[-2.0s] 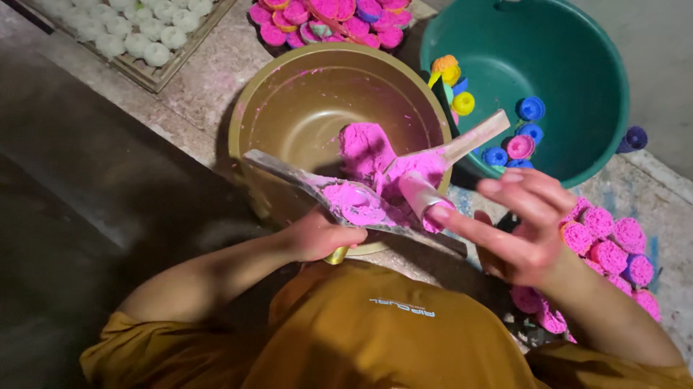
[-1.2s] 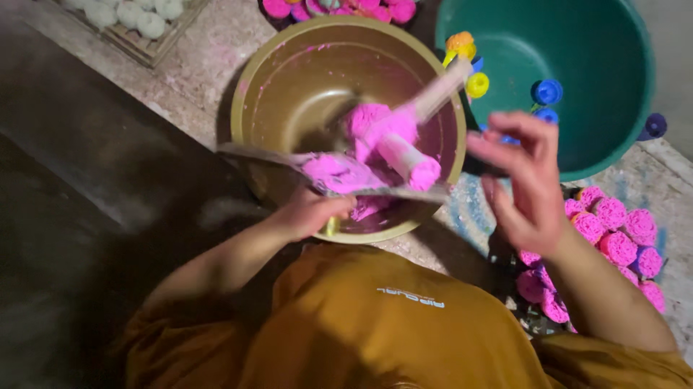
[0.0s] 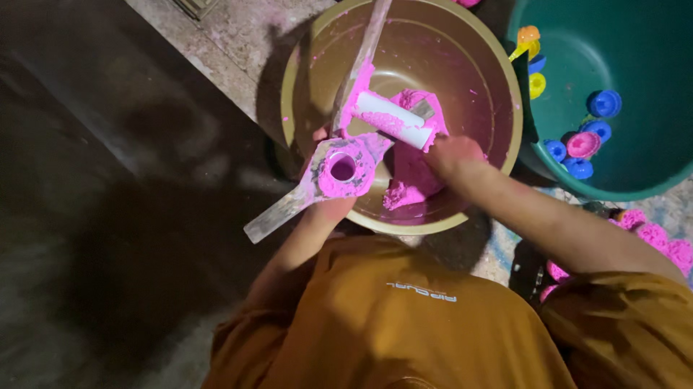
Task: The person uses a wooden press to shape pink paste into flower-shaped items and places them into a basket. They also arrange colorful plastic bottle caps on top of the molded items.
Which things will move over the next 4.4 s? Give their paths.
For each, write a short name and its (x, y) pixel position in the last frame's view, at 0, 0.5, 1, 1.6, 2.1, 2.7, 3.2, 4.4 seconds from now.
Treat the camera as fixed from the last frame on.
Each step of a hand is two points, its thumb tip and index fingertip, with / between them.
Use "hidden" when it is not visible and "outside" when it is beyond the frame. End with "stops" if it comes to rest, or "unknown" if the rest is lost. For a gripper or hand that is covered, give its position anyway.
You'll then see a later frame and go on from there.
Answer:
wooden press with plunger and brass nozzle: (346, 149) (335, 125) (335, 129) (388, 139) (375, 142) (379, 138) (388, 133) (388, 135)
flat spatula stick: hidden hidden hidden (470, 160) (463, 204) (461, 206) (450, 178) hidden
left hand: (370, 154)/(362, 136) (354, 144)/(342, 123) (354, 142)/(342, 114) (385, 167)/(375, 113) (369, 166)/(359, 120) (365, 170)/(360, 115) (369, 149)/(372, 96) (376, 156)/(382, 109)
right hand: (444, 166)/(442, 162) (476, 164)/(480, 161) (436, 160)/(438, 161) (488, 169)/(475, 152) (516, 217)/(494, 181) (499, 216)/(474, 183) (483, 200)/(460, 170) (465, 201)/(449, 167)

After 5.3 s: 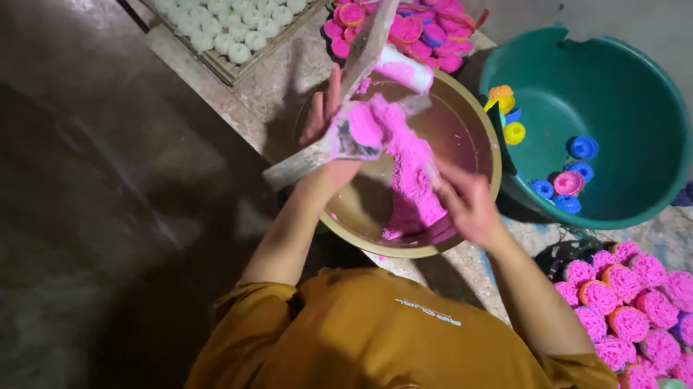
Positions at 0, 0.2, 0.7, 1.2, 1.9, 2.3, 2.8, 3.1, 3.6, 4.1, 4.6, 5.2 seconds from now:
wooden press with plunger and brass nozzle: (357, 113) (370, 109) (374, 114) (329, 118) (586, 319) outside outside outside outside outside outside outside
flat spatula stick: (422, 162) (407, 161) (435, 149) (412, 193) (450, 218) stops
left hand: (369, 124)/(349, 78) (377, 132)/(332, 67) (370, 126)/(344, 69) (351, 138)/(308, 91) (560, 342)/(556, 305) outside outside outside outside outside outside outside
right hand: (434, 183)/(426, 156) (417, 183)/(416, 157) (459, 177)/(447, 159) (454, 192)/(452, 179) outside outside outside outside outside outside outside outside

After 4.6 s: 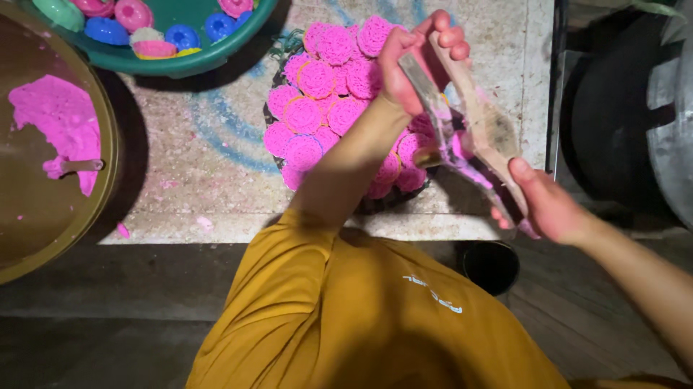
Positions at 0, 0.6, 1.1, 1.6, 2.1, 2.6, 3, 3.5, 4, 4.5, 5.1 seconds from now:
wooden press with plunger and brass nozzle: (472, 140) (475, 127) (510, 132) (477, 168) stops
pink plastic cap: (235, 4) (235, 4) (235, 4) (235, 4) outside outside outside (324, 9) (348, 52) (360, 42) (360, 42)
blue plastic cap: outside outside outside outside outside outside outside (296, 8) (319, 71) hidden hidden
blue plastic cap: outside outside outside outside outside outside outside outside (31, 102) outside outside
white plastic cap: (146, 36) (146, 36) (146, 36) (146, 36) (146, 36) (146, 36) (146, 36) (146, 36) (146, 36) (146, 36) (88, 34)
left hand: (412, 29)/(440, 25) (417, 22)/(464, 32) (380, 151)/(368, 95) (59, 84)/(34, 26) outside outside outside outside (47, 137)/(49, 79) outside outside
right hand: (519, 159)/(489, 192) (524, 163)/(487, 182) (508, 175)/(494, 171) (461, 190)/(489, 201) (194, 6)/outside outside outside (275, 25)/outside (304, 71)/(311, 19) (127, 27)/(117, 8) (67, 24)/(69, 7)

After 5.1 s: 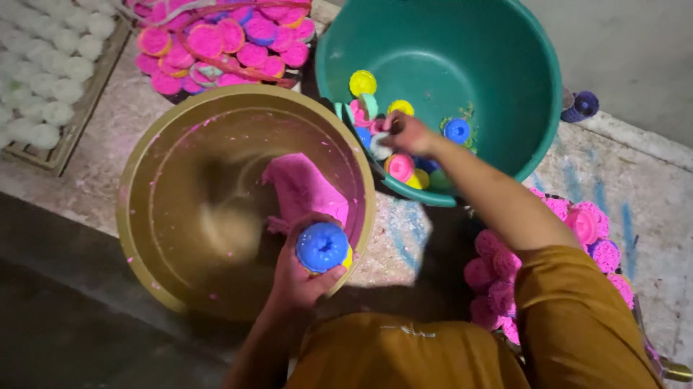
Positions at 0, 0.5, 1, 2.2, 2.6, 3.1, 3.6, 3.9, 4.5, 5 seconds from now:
blue plastic cap: (322, 246) (313, 247) (399, 259) (568, 258) stops
orange plastic cap: hidden hidden hidden (570, 327) (568, 304) (553, 297) (538, 290) stops
yellow plastic cap: (344, 259) (332, 271) (384, 277) (547, 332) (518, 305) (576, 331) (598, 326) (581, 316) stops
yellow plastic cap: hidden hidden hidden (550, 334) (521, 307) (582, 332) (614, 329) (640, 315) (590, 278) (590, 278)
yellow plastic cap: hidden hidden hidden (546, 331) (520, 305) (580, 329) (616, 326) (646, 311) (622, 248) (618, 248)
white plastic cap: (381, 145) (283, 9) hidden hidden hidden hidden hidden hidden hidden hidden
left hand: (342, 267)/(326, 221) (330, 279)/(307, 233) (412, 298)/(389, 247) (578, 369)/(584, 302) (554, 333)/(555, 290) (615, 384)/(639, 325) (602, 357)/(632, 322) (603, 356)/(626, 321) (593, 341)/(617, 308) (449, 127)/(455, 91)
right hand: (379, 139)/(383, 127) (315, 16)/outside (403, 305)/(390, 255) (600, 349)/(590, 321) (604, 316)/(609, 303) (603, 344)/(596, 325) (642, 333)/(645, 323) (673, 317)/(674, 309) (651, 250)/(656, 243) (686, 247)/(692, 239)

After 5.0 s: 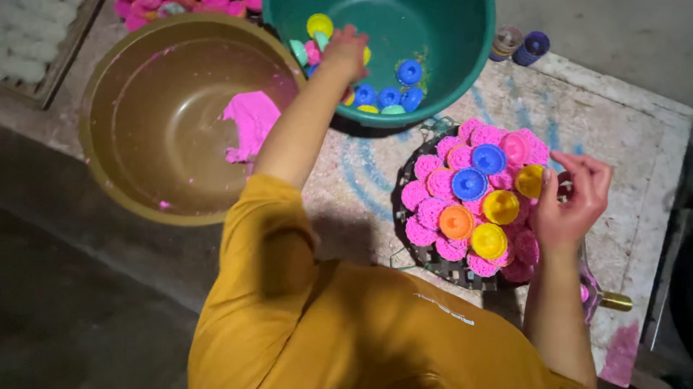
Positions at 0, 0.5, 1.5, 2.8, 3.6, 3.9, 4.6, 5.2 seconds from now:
pink plastic cap: hidden hidden (452, 42) (569, 304) (527, 294) (518, 289) stops
pink plastic cap: hidden hidden (452, 50) (559, 286) (523, 281) (542, 250) (524, 243) (524, 243)
mint green plastic cap: hidden hidden (448, 69) (472, 240) (451, 229) (451, 230) (551, 235) (538, 177)
blue plastic cap: hidden hidden (416, 58) (448, 250) (430, 240) (431, 242) (469, 214) (492, 160)
left hand: (362, 76)/(365, 39) (332, 82)/(333, 61) (400, 46)/(426, 42) (450, 230)/(467, 202) (430, 222)/(444, 196) (431, 223)/(443, 195) (480, 233)/(491, 210) (496, 172)/(488, 174)
right hand: (549, 169)/(552, 160) (579, 206)/(582, 197) (533, 205)/(543, 182) (546, 304)/(575, 291) (522, 307)/(527, 303) (546, 277)/(546, 271) (559, 215)/(557, 203) (546, 171)/(548, 161)

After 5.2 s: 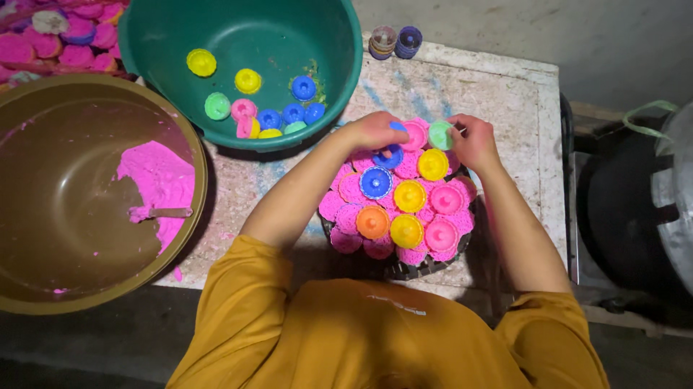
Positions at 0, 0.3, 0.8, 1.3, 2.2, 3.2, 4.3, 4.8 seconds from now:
wooden press with plunger and brass nozzle: (511, 257) (511, 257) (511, 257) (511, 257) (511, 257) (505, 184) (384, 185) (389, 184)
blue plastic cap: (397, 130) (396, 127) (378, 110) (251, 103) (262, 110) (276, 115) stops
left hand: (407, 140)/(402, 145) (406, 138)/(404, 138) (392, 122)/(394, 101) (272, 104)/(244, 78) (278, 120)/(245, 92) (376, 114)/(388, 83) (311, 114)/(335, 131) (319, 102)/(341, 122)
right hand: (450, 130)/(449, 121) (450, 130)/(449, 121) (449, 132)/(450, 119) (409, 135)/(406, 127) (498, 143)/(506, 124) (537, 245)/(504, 230) (441, 197)/(447, 221) (446, 187)/(457, 211)

